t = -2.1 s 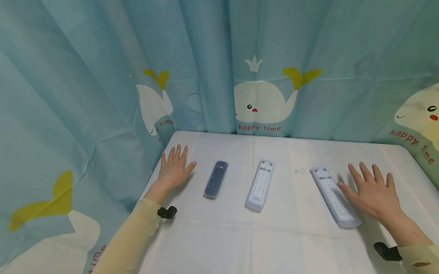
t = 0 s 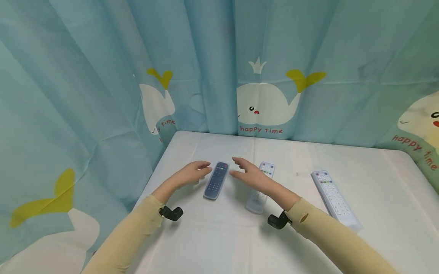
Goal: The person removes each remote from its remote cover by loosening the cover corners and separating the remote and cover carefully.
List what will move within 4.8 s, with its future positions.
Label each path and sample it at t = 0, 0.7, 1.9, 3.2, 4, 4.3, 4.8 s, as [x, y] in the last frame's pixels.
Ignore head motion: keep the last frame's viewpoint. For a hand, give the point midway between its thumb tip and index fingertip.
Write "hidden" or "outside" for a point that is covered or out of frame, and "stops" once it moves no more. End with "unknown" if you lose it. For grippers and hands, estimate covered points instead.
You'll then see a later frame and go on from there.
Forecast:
black remote control: [216, 180] [217, 181] [218, 178] [221, 162] [220, 163] [218, 165] [217, 167]
translucent silicone remote cover: [216, 181] [216, 182] [217, 180] [221, 163] [220, 164] [218, 165] [217, 167]
right hand: [231, 165] [228, 174] [227, 170] [226, 161] [224, 165] [221, 168] [222, 169]

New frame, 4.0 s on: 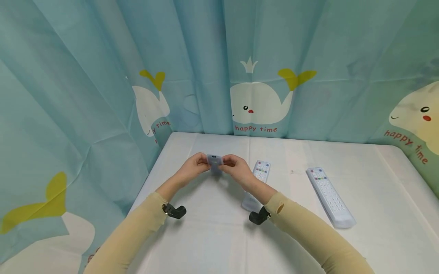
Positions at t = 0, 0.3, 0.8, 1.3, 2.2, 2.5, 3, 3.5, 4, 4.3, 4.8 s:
black remote control: [215, 163] [213, 165] [213, 167] [210, 173] [211, 179] [211, 180] [212, 185] [213, 185] [216, 183] [215, 181] [215, 177]
translucent silicone remote cover: [215, 164] [213, 165] [213, 167] [210, 173] [211, 180] [211, 181] [212, 186] [213, 187] [215, 185] [215, 183] [215, 180]
left hand: [209, 165] [208, 167] [205, 167] [209, 171] [209, 176] [209, 177] [210, 179] [212, 177] [214, 174] [213, 172] [212, 169]
right hand: [219, 164] [217, 167] [217, 169] [214, 174] [217, 176] [221, 178] [220, 180] [219, 180] [222, 175] [221, 172] [220, 170]

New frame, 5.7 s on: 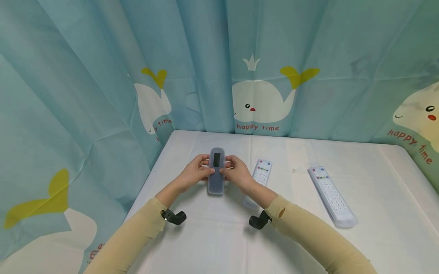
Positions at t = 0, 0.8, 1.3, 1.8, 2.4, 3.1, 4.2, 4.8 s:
left hand: [213, 164] [213, 162] [212, 161] [212, 162] [212, 163] [212, 155] [213, 157] [214, 158]
right hand: [221, 165] [221, 164] [220, 163] [220, 164] [221, 166] [220, 156] stops

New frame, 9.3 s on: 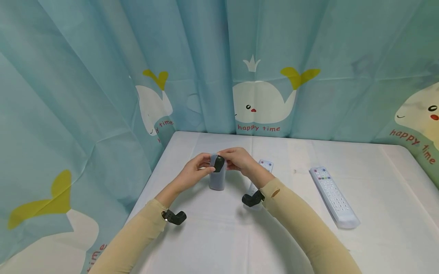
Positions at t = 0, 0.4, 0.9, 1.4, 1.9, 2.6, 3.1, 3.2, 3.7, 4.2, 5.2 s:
left hand: [214, 164] [214, 163] [214, 163] [213, 162] [213, 161] [214, 160] [212, 152] [212, 152] [213, 152] [212, 151] [211, 163]
right hand: [218, 154] [219, 155] [220, 155] [222, 159] [219, 161] [217, 163] stops

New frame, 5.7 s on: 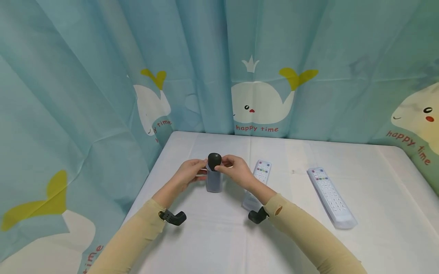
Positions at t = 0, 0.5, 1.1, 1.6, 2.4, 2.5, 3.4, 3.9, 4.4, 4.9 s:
black remote control: [214, 170] [213, 170] [214, 170] [214, 169] [221, 170] [222, 169] [225, 165] [220, 168] [218, 172] [217, 172]
translucent silicone remote cover: [214, 180] [213, 180] [214, 181] [214, 181] [219, 182] [219, 184] [219, 190] [226, 175] [215, 183] [215, 183]
left hand: [209, 163] [207, 166] [207, 173] [208, 171] [220, 174] [222, 174] [229, 173] [225, 180] [208, 172] [206, 173]
right hand: [216, 166] [215, 161] [211, 158] [213, 157] [223, 156] [225, 156] [226, 158] [221, 156] stops

